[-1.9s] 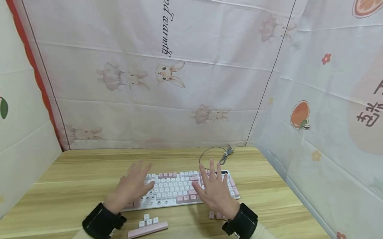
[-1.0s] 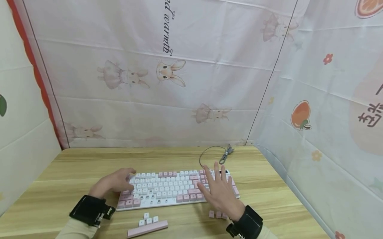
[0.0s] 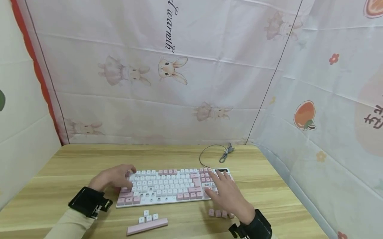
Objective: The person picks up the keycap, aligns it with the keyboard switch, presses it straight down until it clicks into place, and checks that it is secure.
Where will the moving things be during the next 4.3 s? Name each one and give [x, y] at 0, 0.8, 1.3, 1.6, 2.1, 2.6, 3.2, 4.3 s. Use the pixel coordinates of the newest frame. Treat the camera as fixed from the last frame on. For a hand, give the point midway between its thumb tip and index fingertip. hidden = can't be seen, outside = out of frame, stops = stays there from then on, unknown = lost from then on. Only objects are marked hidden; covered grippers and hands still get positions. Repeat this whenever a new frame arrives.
small pink keycap: [211, 212] [211, 212] [210, 211] [211, 211] [210, 212] [210, 209] [211, 204] [216, 192]
right hand: [204, 180] [206, 207] [207, 210] [208, 212] [207, 211] [206, 209] [207, 204] [213, 191]

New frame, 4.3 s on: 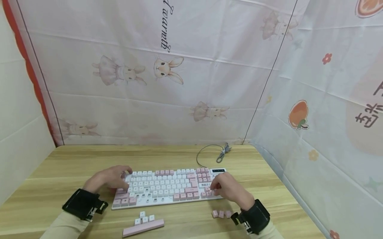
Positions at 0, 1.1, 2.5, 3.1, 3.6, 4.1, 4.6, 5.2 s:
small pink keycap: [212, 192] [215, 181] [213, 175] stops
right hand: [210, 190] [213, 180] [210, 173] stops

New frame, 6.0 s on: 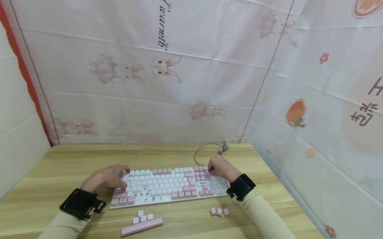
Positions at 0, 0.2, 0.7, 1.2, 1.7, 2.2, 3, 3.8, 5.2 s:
right hand: [206, 172] [206, 171] [207, 172] [208, 172] [207, 172] [207, 172] [208, 173] [207, 173] [206, 188]

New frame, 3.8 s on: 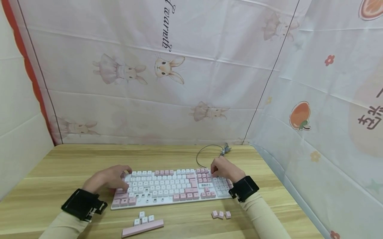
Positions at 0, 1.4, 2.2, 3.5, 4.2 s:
right hand: [209, 175] [209, 190] [211, 204] [209, 213] [209, 209]

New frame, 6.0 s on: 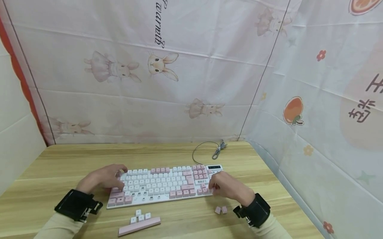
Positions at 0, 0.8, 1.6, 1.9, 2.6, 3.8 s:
small pink keycap: [212, 190] [211, 182] [211, 177] [212, 176] [215, 174] [216, 172]
right hand: [208, 190] [207, 184] [208, 179] [209, 178] [212, 176] [213, 173]

